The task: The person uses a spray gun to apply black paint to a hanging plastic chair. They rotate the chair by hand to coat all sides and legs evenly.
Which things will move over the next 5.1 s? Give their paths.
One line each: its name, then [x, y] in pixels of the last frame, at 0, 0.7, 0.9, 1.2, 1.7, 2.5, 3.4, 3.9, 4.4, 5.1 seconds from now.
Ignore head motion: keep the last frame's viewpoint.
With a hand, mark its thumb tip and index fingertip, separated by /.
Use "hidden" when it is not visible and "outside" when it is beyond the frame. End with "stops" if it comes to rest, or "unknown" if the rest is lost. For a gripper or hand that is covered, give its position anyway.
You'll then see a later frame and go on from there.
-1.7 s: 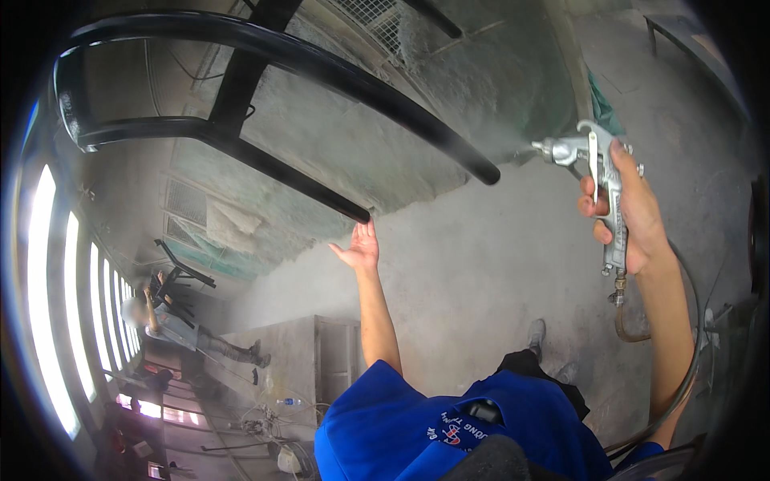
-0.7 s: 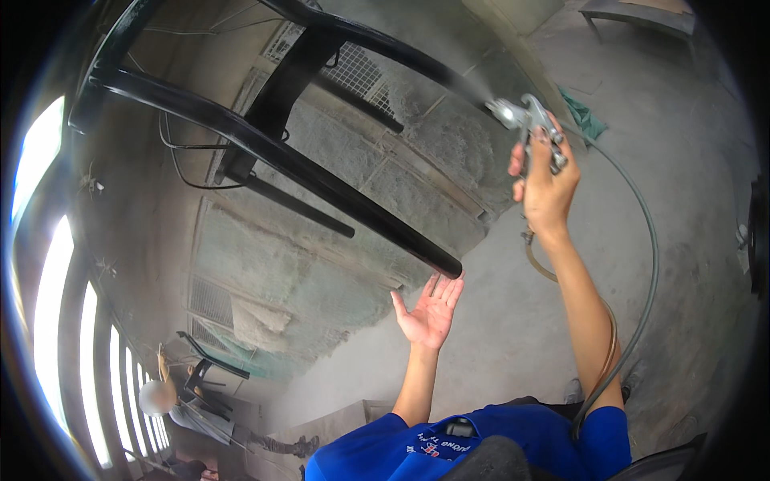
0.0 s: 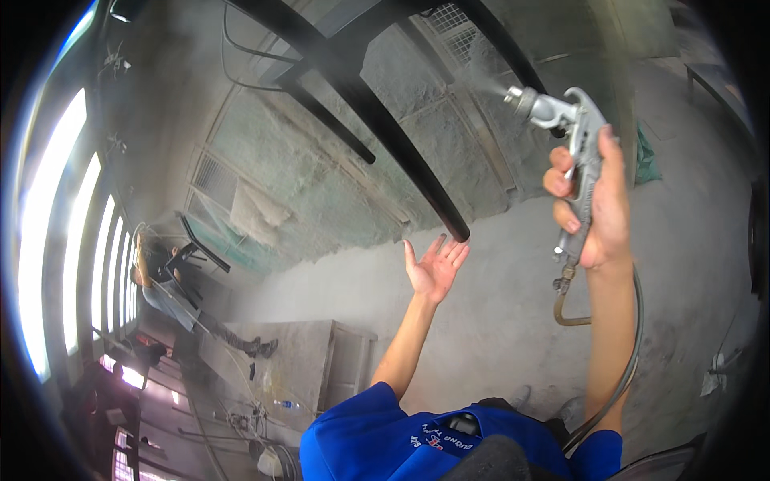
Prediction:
silver spray gun with hoses: [580, 138] [444, 285] [364, 271] [236, 190] [403, 257] [329, 143] [368, 46] [273, 196] [277, 231] outside
black chair: [337, 42] [376, 25] [379, 10] outside [368, 14] [320, 42] [334, 39] [339, 53] [297, 68] [206, 128]
left hand: [404, 241]/[444, 235] [245, 55]/[248, 47] [242, 55]/[243, 47] [224, 50]/[233, 47] [217, 34]/[228, 36] [232, 44]/[228, 34] [224, 15]/[222, 21] [246, 8]/[244, 5] [151, 105]/[163, 90] [307, 268]/[364, 261]
right hand: [616, 134]/[573, 143] [439, 304]/[442, 279] [370, 304]/[357, 260] [262, 214]/[227, 175] [399, 266]/[406, 240] [332, 158]/[331, 130] [347, 52]/[371, 41] [288, 202]/[260, 198] [282, 244]/[267, 223] outside

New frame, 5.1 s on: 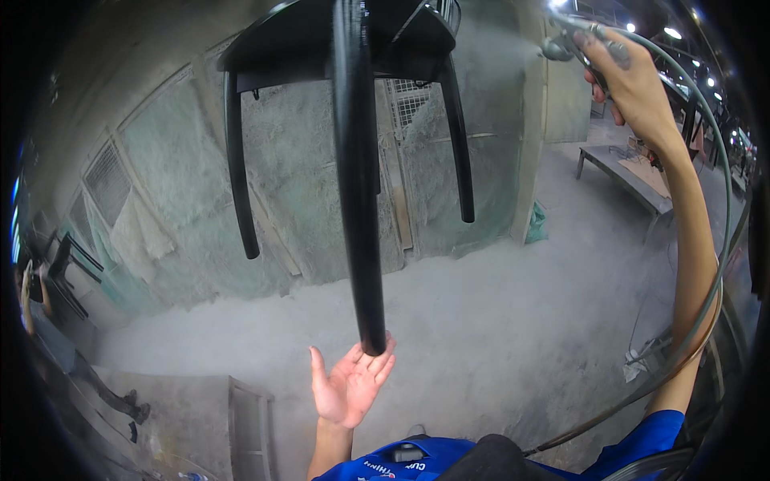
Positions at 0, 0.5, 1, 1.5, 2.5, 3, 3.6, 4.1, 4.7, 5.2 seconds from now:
silver spray gun with hoses: [584, 46] [529, 67] [398, 135] [420, 276] [357, 89] [354, 21] [338, 377] [279, 183] [365, 123] [336, 172]
black chair: [343, 51] [330, 46] [288, 88] [236, 103] [221, 119] [228, 115] [256, 193] [221, 169] [215, 179] [273, 111]
left hand: [307, 345]/[380, 333] [378, 311]/[431, 308] [243, 292]/[284, 274] [255, 306]/[313, 308] [246, 337]/[317, 348] [250, 336]/[317, 341] [230, 369]/[263, 365] [239, 349]/[290, 332] [225, 357]/[276, 331] [224, 359]/[274, 329]
right hand: [585, 40]/[579, 42] [555, 80]/[485, 13] [400, 150]/[380, 118] [421, 290]/[426, 268] [358, 95]/[375, 60] outside [357, 386]/[327, 368] [282, 194]/[272, 175] [375, 129]/[363, 112] [336, 179]/[329, 170]

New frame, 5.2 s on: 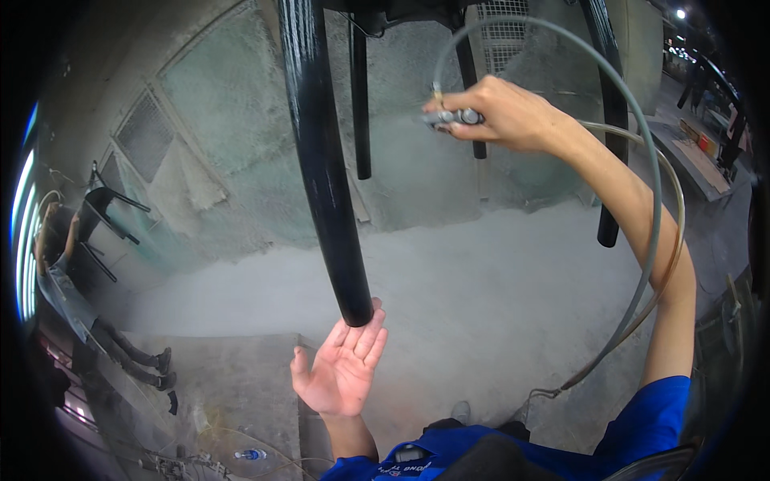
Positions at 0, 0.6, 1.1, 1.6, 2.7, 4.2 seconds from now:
silver spray gun with hoses: [448, 117] [510, 44] [487, 279] [578, 8] [305, 112] [670, 184]
black chair: [415, 12] outside [437, 39] [405, 17] [330, 25] [403, 64]
left hand: [295, 349]/[356, 305] [292, 348]/[354, 309] [246, 366]/[268, 345] [323, 254]/[368, 239] [516, 278]/[557, 262] [572, 211]/[574, 203]
right hand: [450, 125]/[437, 114] [528, 58]/[495, 29] [515, 291]/[491, 278] [606, 24]/outside [321, 130]/[290, 113] [648, 167]/[650, 105]

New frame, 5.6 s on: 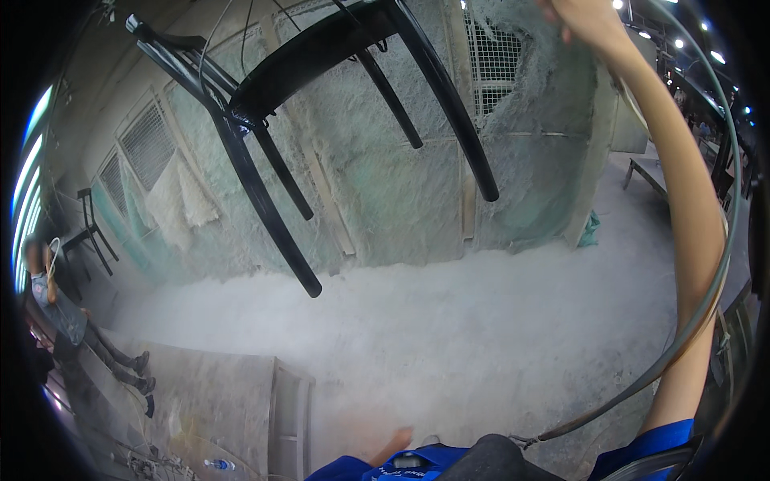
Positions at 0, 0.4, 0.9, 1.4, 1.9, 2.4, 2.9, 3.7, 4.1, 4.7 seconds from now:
silver spray gun with hoses: hidden [597, 357] [633, 389] [670, 338] [721, 333] [739, 305] hidden hidden hidden hidden
black chair: [724, 186] [724, 186] [724, 186] [724, 186] [724, 186] [732, 207] [746, 221] [749, 185] hidden hidden
left hand: [424, 409]/[424, 412] [481, 370]/[479, 366] [474, 409]/[466, 416] [587, 326]/[585, 319] [708, 181]/[703, 177] [726, 189]/[725, 197] [741, 194]/[743, 205] unknown
right hand: outside [603, 347]/[598, 359] [629, 398]/[632, 396] [672, 349]/[676, 339] [718, 340]/[723, 338] unknown

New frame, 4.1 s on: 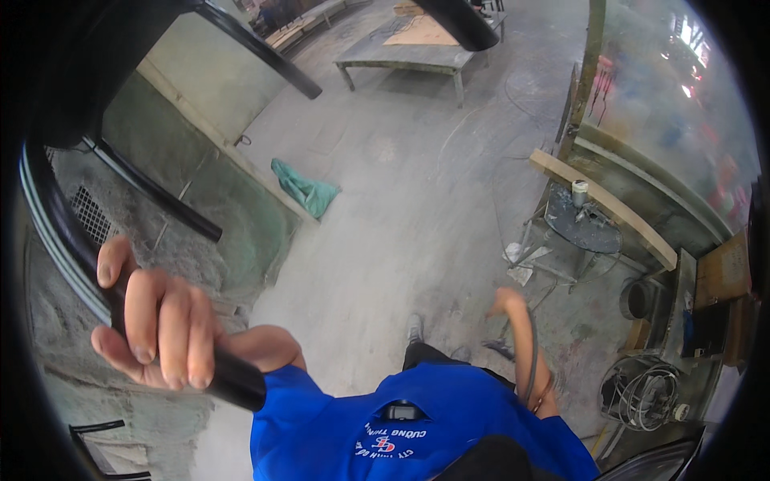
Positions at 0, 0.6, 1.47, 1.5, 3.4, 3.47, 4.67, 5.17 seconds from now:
silver spray gun with hoses: hidden hidden [470, 261] [466, 239] [123, 150] [128, 138] [44, 319] [196, 429]
black chair: [84, 60] [93, 41] hidden hidden hidden hidden hidden hidden
left hand: [102, 331]/[106, 264] [73, 399]/[64, 340] unknown
right hand: [486, 318]/[499, 302] [469, 341]/[477, 325] [466, 265]/[471, 255] [462, 248]/[464, 239] [151, 164]/[118, 133] [156, 133]/[131, 112] [53, 330]/[41, 309] [206, 443]/[198, 425]

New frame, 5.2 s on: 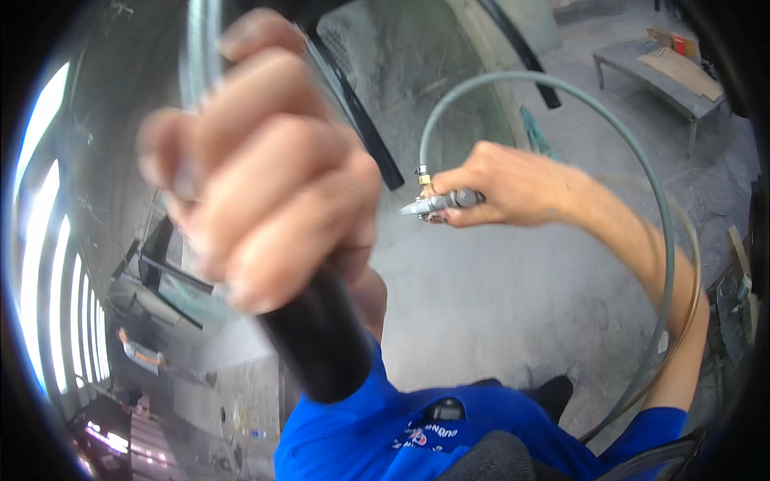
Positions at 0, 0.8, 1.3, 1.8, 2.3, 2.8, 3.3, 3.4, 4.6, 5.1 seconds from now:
silver spray gun with hoses: [439, 203] outside hidden hidden hidden [522, 15] outside outside outside [386, 29]
black chair: [265, 14] outside outside outside outside [326, 10] outside outside outside [305, 27]
left hand: [165, 148]/[238, 55] [366, 127]/[372, 92] [362, 159]/[370, 126] [342, 175]/[349, 142] [378, 174]/[383, 142] [331, 160]/[326, 163] [335, 155]/[328, 155] [336, 157]/[328, 157] [334, 161]/[327, 159] [326, 158]/[329, 160]
right hand: [442, 218]/[437, 205] outside unknown

